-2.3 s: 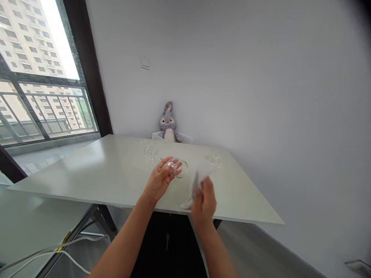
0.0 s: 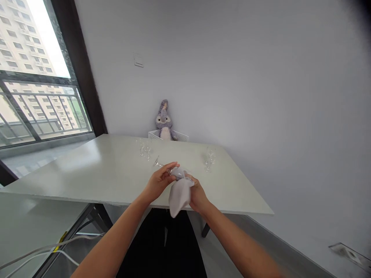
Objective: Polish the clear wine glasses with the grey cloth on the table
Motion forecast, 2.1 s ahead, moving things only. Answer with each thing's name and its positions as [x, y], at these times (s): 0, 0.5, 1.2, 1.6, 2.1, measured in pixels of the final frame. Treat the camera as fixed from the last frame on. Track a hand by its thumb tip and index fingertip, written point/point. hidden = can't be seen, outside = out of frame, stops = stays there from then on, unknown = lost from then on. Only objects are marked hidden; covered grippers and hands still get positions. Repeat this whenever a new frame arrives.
grey cloth: [180, 193] [185, 174] [189, 171] [182, 169] [183, 173]
clear wine glass: [174, 172] [178, 167] [168, 164] [179, 176] [177, 164]
left hand: [176, 177]/[177, 164] [170, 173]/[174, 165] [165, 175]/[163, 183] [173, 185]/[173, 180] [173, 178]/[172, 172]
right hand: [181, 183]/[176, 180] [189, 177]/[178, 175] [189, 186]/[182, 172] [180, 168]/[178, 172] [184, 173]/[179, 171]

